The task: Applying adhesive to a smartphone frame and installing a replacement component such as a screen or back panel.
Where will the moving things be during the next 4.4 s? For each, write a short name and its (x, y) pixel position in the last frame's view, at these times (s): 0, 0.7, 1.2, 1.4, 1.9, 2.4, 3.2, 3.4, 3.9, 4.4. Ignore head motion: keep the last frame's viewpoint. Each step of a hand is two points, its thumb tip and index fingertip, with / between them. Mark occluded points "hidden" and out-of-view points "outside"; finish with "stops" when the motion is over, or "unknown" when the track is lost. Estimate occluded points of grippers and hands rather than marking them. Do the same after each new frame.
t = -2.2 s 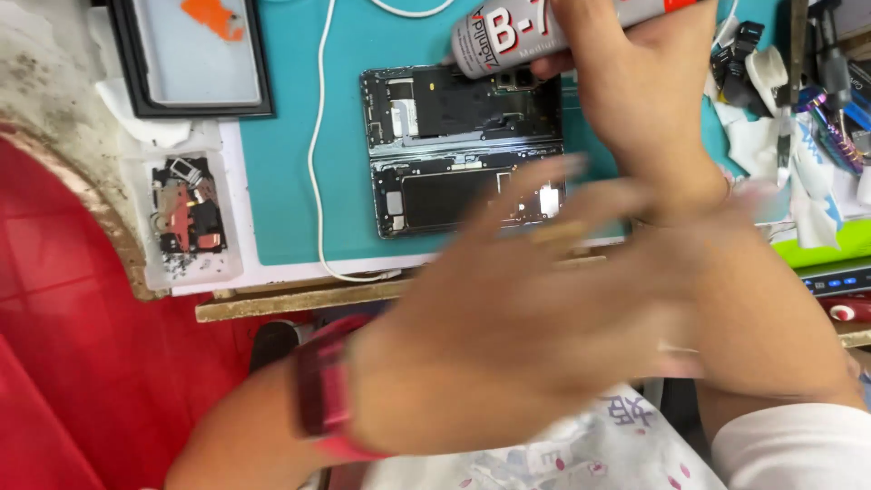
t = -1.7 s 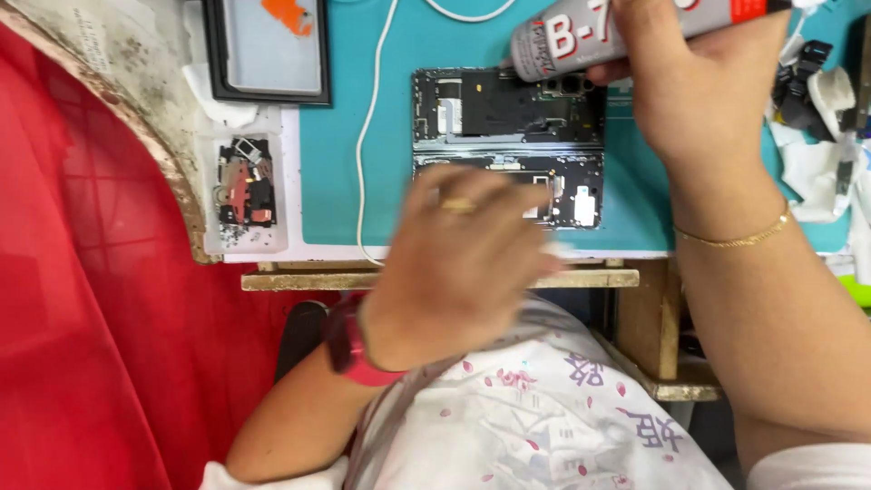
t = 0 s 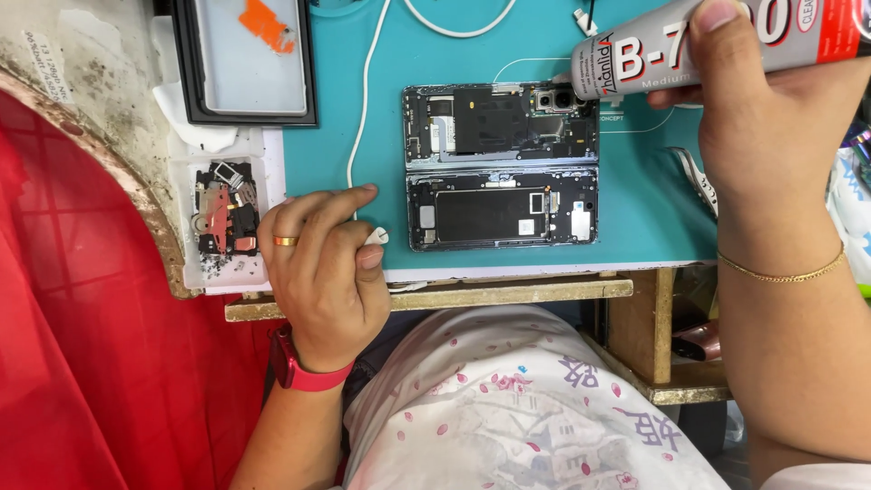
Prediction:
B-7000 glue tube: (714, 41) (708, 77) (738, 82) (765, 81) (768, 72) (730, 68) (757, 75) (757, 71) (756, 91) (757, 95)
right hand: (711, 1)/(717, 34) (713, 57)/(704, 71) (727, 53)/(723, 85) (747, 55)/(738, 80) (768, 49)/(785, 55) (719, 37)/(736, 44) (780, 45)/(756, 62) (775, 43)/(758, 55) (773, 61)/(744, 92) (769, 75)/(737, 109)

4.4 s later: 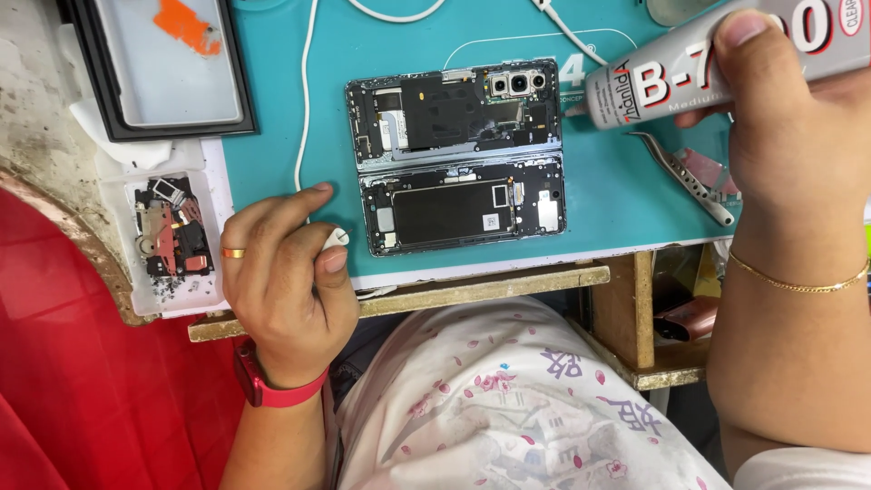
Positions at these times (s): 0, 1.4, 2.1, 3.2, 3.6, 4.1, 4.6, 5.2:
B-7000 glue tube: (728, 57) (679, 82) (604, 77) (520, 77) (509, 77) (698, 94) (542, 352) (564, 333)
small white glue cap: (336, 238) (335, 240) (333, 242) (328, 245) (328, 244) (313, 267) (564, 438) (628, 369)
left hand: (327, 258)/(331, 238) (326, 259)/(332, 237) (320, 261)/(332, 241) (314, 262)/(328, 245) (314, 263)/(328, 245) (304, 299)/(323, 262) (559, 453)/(568, 418) (605, 414)/(597, 380)
right hand: (739, 35)/(709, 74) (656, 51)/(655, 103) (576, 50)/(574, 103) (493, 46)/(533, 92) (476, 51)/(512, 97) (787, 68)/(752, 12) (580, 359)/(513, 306) (597, 401)/(587, 375)

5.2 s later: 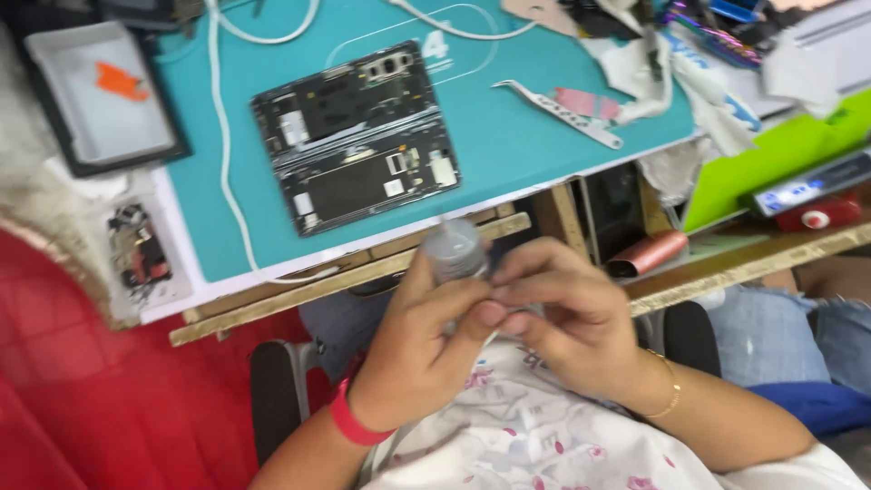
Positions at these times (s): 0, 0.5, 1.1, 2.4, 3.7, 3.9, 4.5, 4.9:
B-7000 glue tube: (456, 259) (483, 279) (482, 285) (486, 329) (731, 206) (676, 208) (659, 234) (661, 214)
small white glue cap: (526, 278) (570, 242) (546, 259) (527, 305) hidden hidden (740, 220) (751, 211)
left hand: (491, 317)/(507, 302) (467, 309)/(483, 311) (462, 314)/(461, 335) (465, 369)/(466, 369) (335, 290)/(339, 257) (227, 263)/(235, 235) (229, 243)/(249, 247) (249, 235)/(251, 219)
right hand: (509, 321)/(500, 301) (581, 247)/(576, 241) (548, 258)/(557, 260) (532, 312)/(525, 312) (793, 235)/(791, 186) (721, 234)/(745, 197) (744, 221)/(743, 223) (471, 302)/(514, 286)

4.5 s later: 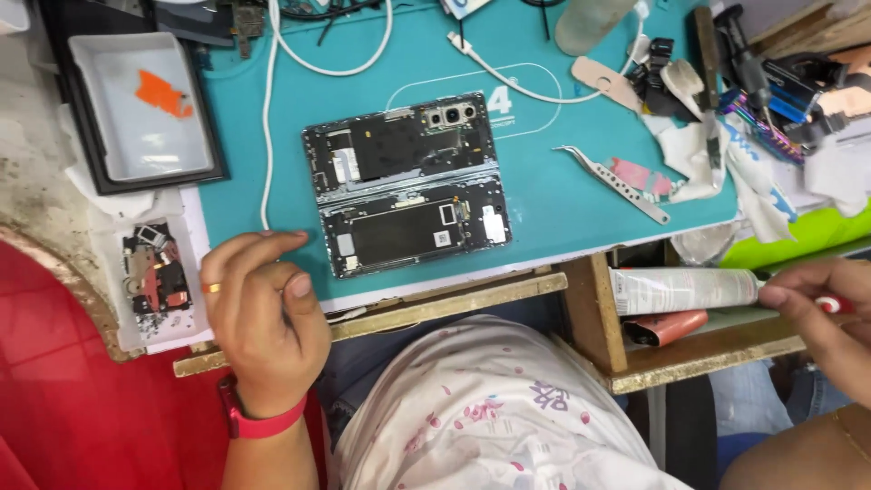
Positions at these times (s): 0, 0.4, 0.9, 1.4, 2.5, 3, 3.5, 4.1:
B-7000 glue tube: (683, 290) (707, 287) stops
small white glue cap: (765, 287) (785, 284) stops
black flex cable: hidden hidden hidden outside (837, 126) (849, 84) (755, 83) (626, 80)
left hand: (294, 281)/(301, 280) (313, 272)/(307, 251) (326, 275)/(306, 242) (325, 281)/(303, 249) (326, 275)/(303, 256) (330, 274)/(309, 245) (324, 274)/(304, 249) (327, 272)/(297, 251)
right hand: (770, 289)/(767, 290) (529, 359)/(571, 344) (496, 384)/(525, 368) (646, 299)/(633, 294) (851, 131)/(859, 111) (864, 92)/(869, 58) unknown

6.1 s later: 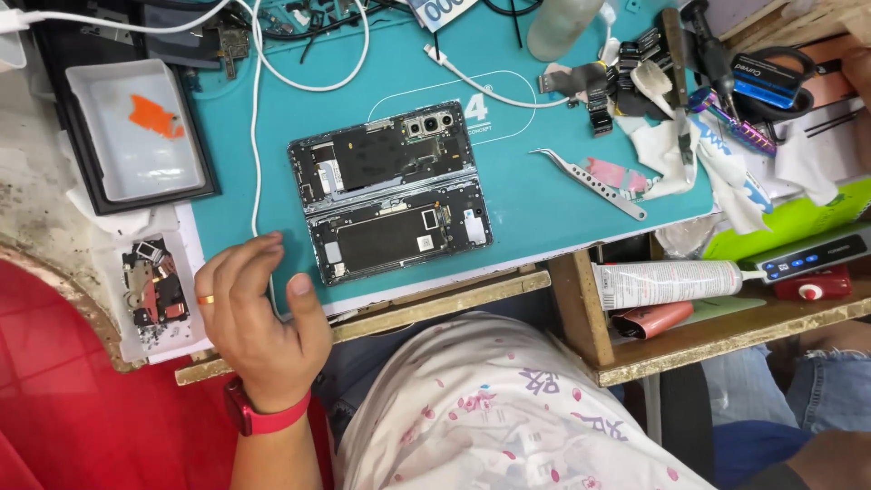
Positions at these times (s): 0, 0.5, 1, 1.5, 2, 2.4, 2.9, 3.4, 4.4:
replacement screen with copper back: hidden hidden outside (659, 246) (640, 66) (708, 74) (429, 196) (424, 177) (349, 194)
crumpled white wiping cloth: (663, 154) (663, 154) (663, 154) (663, 154) (663, 154) (663, 154) (663, 154) (663, 154) (730, 117)
left hand: (295, 279)/(281, 257) (302, 271)/(290, 251) (302, 277)/(283, 255) (479, 353)/(472, 304) (466, 357)/(468, 312) (461, 321)/(455, 279) (472, 270)/(399, 169) (411, 228)/(460, 200) (295, 238)/(375, 184)

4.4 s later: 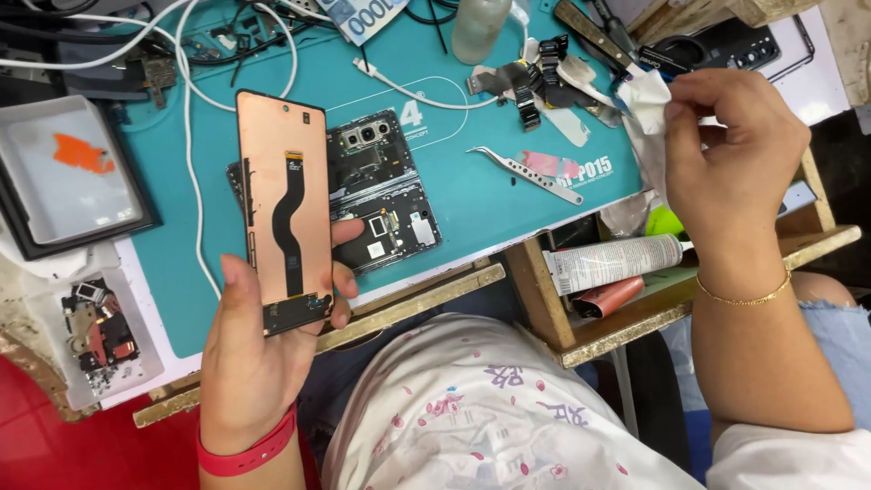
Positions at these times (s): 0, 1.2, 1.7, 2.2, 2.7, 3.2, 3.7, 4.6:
replacement screen with copper back: (286, 211) (260, 218) (227, 238) (307, 207) (195, 213) (348, 186) (362, 203) (373, 207)
crumpled white wiping cloth: (646, 102) (636, 124) stops
curved metal tweezers: (531, 176) (531, 176) (506, 157) (524, 152) (520, 146) (504, 157) stops
left hand: (228, 260)/(316, 198) (210, 282)/(290, 211) (237, 338)/(226, 230) (287, 278)/(235, 199) (204, 275)/(162, 202) (316, 252)/(282, 167) (318, 262)/(305, 180) (322, 264)/(315, 181)
right hand: (686, 106)/(666, 97) (698, 93)/(685, 92) (545, 172)/(532, 149) (581, 164)/(548, 141) (581, 161)/(561, 145) (551, 180)/(543, 165) (458, 245)/(446, 245) (441, 252)/(422, 243)

